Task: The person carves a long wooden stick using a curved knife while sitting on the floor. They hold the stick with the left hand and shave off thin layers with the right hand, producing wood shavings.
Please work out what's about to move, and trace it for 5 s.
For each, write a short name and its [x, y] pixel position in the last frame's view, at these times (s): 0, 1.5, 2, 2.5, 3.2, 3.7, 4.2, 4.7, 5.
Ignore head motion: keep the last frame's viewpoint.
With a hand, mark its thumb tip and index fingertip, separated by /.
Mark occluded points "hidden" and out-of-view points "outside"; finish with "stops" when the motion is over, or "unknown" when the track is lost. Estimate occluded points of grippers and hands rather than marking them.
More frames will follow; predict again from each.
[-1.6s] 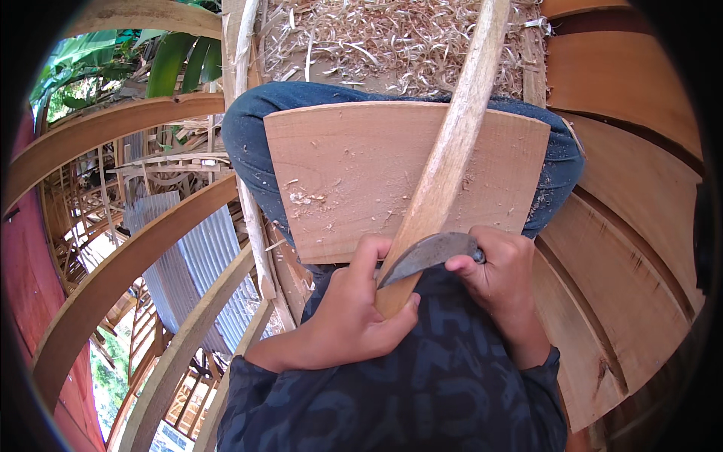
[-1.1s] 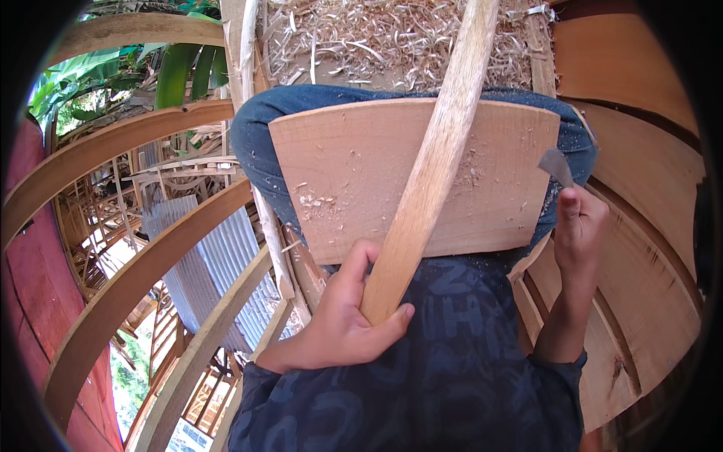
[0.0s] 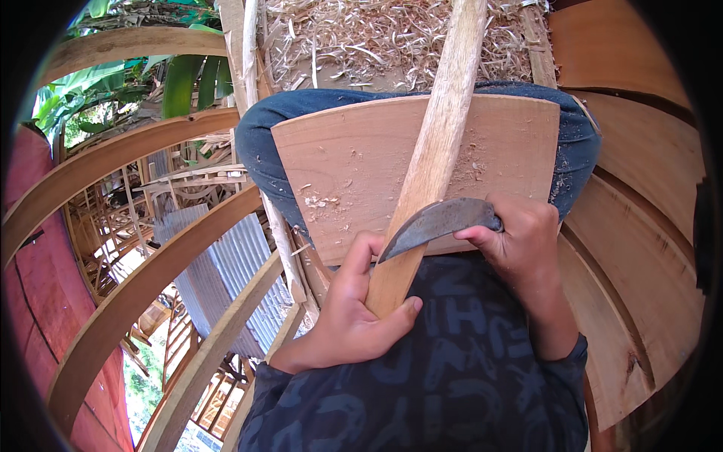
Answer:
long wooden stick: [435, 156] [429, 157] [422, 167] [433, 172] [448, 127] [450, 108] [472, 116] stops
curved knife: [450, 217] [443, 218] [566, 137] [506, 131] [517, 160] [473, 148] [494, 183] [473, 229] [595, 142]
left hand: [420, 303]/[403, 251] [413, 300]/[393, 251] [407, 324]/[383, 271] [413, 343]/[399, 269] [420, 296]/[400, 259] [419, 275]/[402, 252] [453, 276]/[442, 290] [459, 283]/[455, 279] [452, 295]/[433, 306]
right hand: [451, 236]/[493, 222] [440, 246]/[491, 236] [555, 165]/[562, 189] [504, 158]/[532, 179] [504, 170]/[514, 191] [429, 212]/[430, 219] [467, 215]/[479, 233] [466, 248]/[514, 233] [594, 156]/[595, 191]

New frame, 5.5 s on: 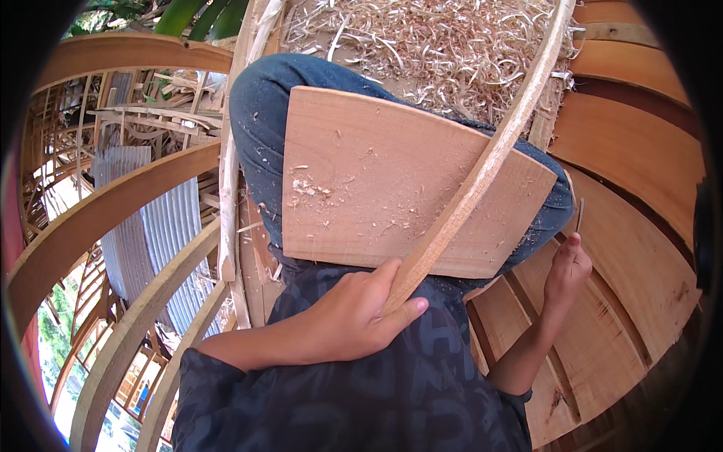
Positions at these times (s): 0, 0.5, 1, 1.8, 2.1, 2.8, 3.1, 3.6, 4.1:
long wooden stick: [489, 163] [468, 146] [453, 140] [487, 129] [491, 151] [512, 145] [509, 152] [507, 181] [487, 200]
curved knife: [580, 217] [457, 256] [456, 229] [470, 235] [494, 233] [444, 270] [463, 266] [477, 268] [445, 288]
left hand: [421, 306]/[397, 290] [398, 282]/[375, 254] [380, 272]/[360, 241] [404, 271]/[397, 241] [422, 288]/[402, 252] [438, 315]/[456, 286] [437, 319]/[461, 282] [450, 323]/[465, 287] [440, 331]/[448, 281]
right hand: [568, 229]/[558, 259] [443, 266]/[465, 271] [455, 241]/[480, 255] [469, 251]/[482, 256] [491, 246]/[490, 251] [434, 286]/[469, 281] [446, 280]/[497, 276] [464, 277]/[507, 273] [436, 306]/[475, 299]

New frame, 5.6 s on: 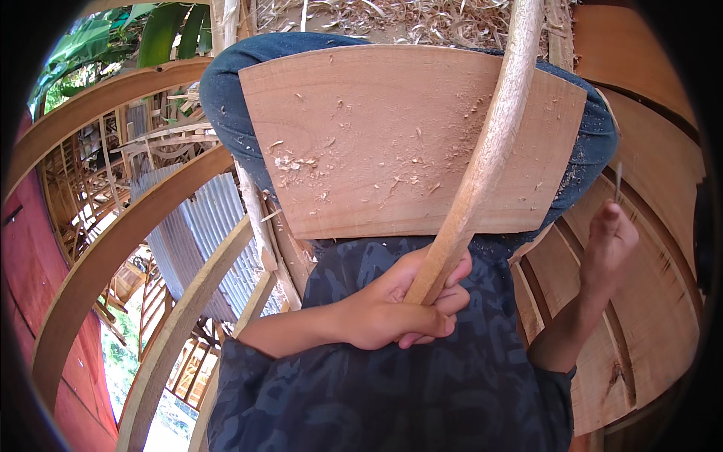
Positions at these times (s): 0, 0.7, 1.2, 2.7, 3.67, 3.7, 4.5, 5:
long wooden stick: [494, 147] [491, 139] [491, 146] [494, 140] [489, 137] [488, 141] [486, 140] [486, 131]
curved knife: [618, 186] [613, 173] [571, 123] [464, 239] [530, 149] [564, 125] [577, 129] [484, 208]
left hand: [448, 325]/[444, 286] [456, 315]/[456, 272] [442, 330]/[473, 253] [452, 319]/[477, 240] [448, 331]/[451, 295] [448, 338]/[454, 300] [450, 326]/[464, 259] [452, 299]/[463, 227]
right hand: [608, 195]/[596, 229] [592, 184]/[579, 204] [572, 148]/[575, 188] [468, 256]/[503, 240] [538, 169]/[559, 191] [558, 148]/[570, 181] [571, 144]/[575, 181] [482, 212]/[524, 207]

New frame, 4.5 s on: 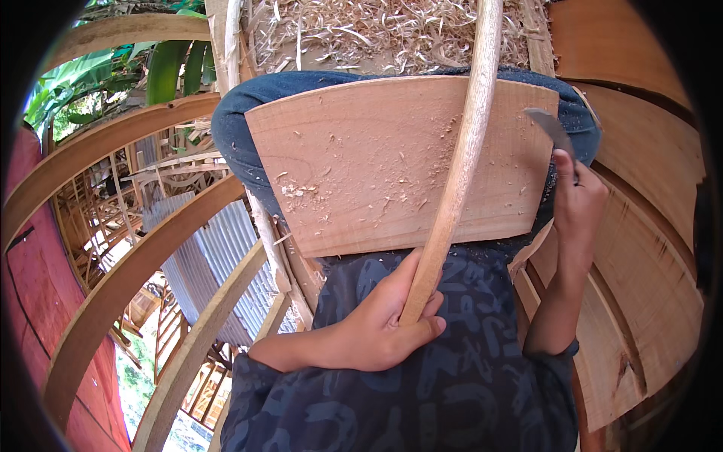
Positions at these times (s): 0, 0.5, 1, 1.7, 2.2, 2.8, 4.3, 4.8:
long wooden stick: [465, 156] [466, 147] [455, 147] [463, 148] [467, 131] [456, 61] [459, 84] [443, 105]
curved knife: [557, 132] [471, 217] [433, 252] [442, 248] [469, 210] [445, 226] [440, 216] [477, 209]
left hand: [444, 326]/[454, 265] [446, 301]/[453, 237] [428, 321]/[437, 287] [438, 318]/[438, 288] [440, 309]/[440, 279] [435, 296]/[430, 265] [425, 301]/[426, 270] [409, 315]/[410, 280]
right hand: [550, 148]/[561, 182] [468, 221]/[511, 213] [433, 272]/[485, 257] [443, 268]/[488, 254] [459, 228]/[521, 222] [439, 241]/[480, 227] [438, 234]/[492, 225] [467, 227]/[506, 232]

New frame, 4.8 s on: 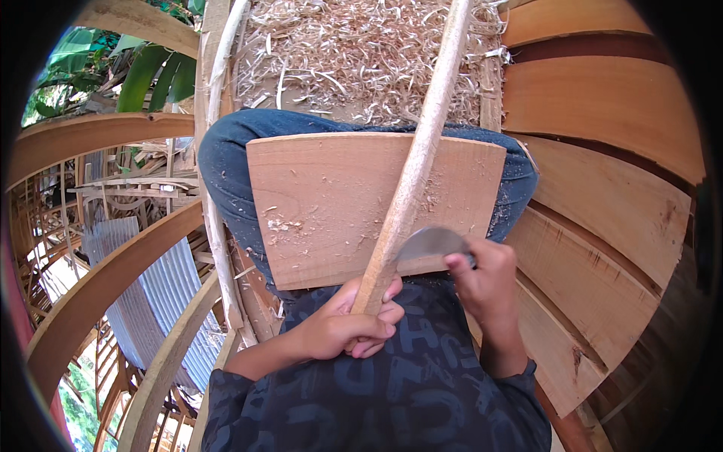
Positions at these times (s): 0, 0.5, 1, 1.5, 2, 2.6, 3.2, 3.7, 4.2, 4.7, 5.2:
long wooden stick: [419, 158] [418, 182] [414, 195] [413, 187] [414, 185] [414, 184] [418, 186] [423, 193] [413, 191] [418, 194] [415, 189]
curved knife: [438, 242] [414, 236] [410, 254] [411, 252] [403, 272] [443, 217] [418, 246] [426, 239] [515, 149] [475, 162] [402, 261]
left hand: [391, 331]/[388, 302] [401, 322]/[395, 297] [404, 341]/[394, 304] [407, 328]/[399, 300] [406, 330]/[395, 310] [406, 329]/[396, 300] [404, 326]/[404, 301] [411, 327]/[408, 301] [395, 347]/[389, 315] [399, 340]/[405, 302] [400, 329]/[393, 299]
right hand: [433, 256]/[461, 260] [414, 246]/[460, 242] [418, 270]/[440, 268] [418, 263]/[459, 251] [417, 281]/[447, 272] [452, 206]/[478, 223] [416, 263]/[457, 250] [426, 256]/[469, 240] [518, 167]/[519, 196] [477, 183]/[481, 211] [408, 263]/[440, 255]

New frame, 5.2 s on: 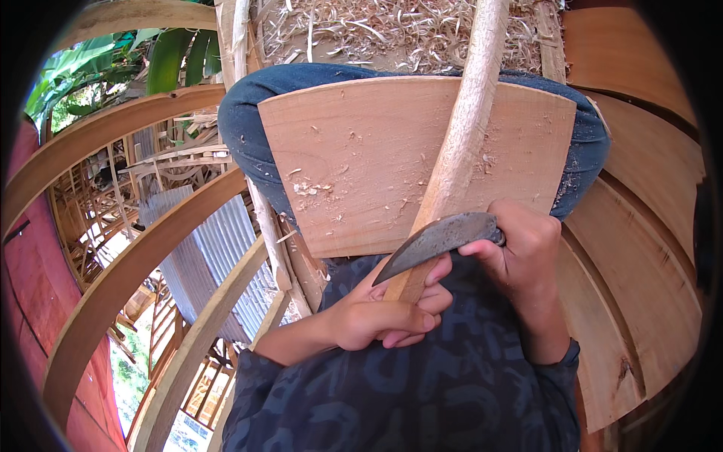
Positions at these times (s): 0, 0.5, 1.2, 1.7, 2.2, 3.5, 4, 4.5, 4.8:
long wooden stick: [462, 147] [473, 160] [466, 166] [465, 171] [468, 167] [461, 173] [456, 178] [468, 183] [468, 186]
curved knife: [447, 234] [445, 244] [449, 223] [546, 137] [463, 218] [549, 159] [501, 225] [485, 233] [584, 155]
left hand: [433, 321]/[430, 283] [446, 330]/[439, 287] [441, 324]/[435, 291] [434, 328]/[455, 268] [449, 314]/[437, 278] [456, 303]/[447, 242] [459, 291]/[439, 243] [462, 298]/[445, 239] [463, 308]/[444, 258]
right hand: [454, 238]/[494, 229] [452, 263]/[489, 252] [451, 252]/[493, 235] [535, 173]/[556, 188] [459, 236]/[511, 221] [546, 181]/[545, 208] [487, 230]/[502, 220] [473, 250]/[523, 234] [574, 172]/[570, 198]

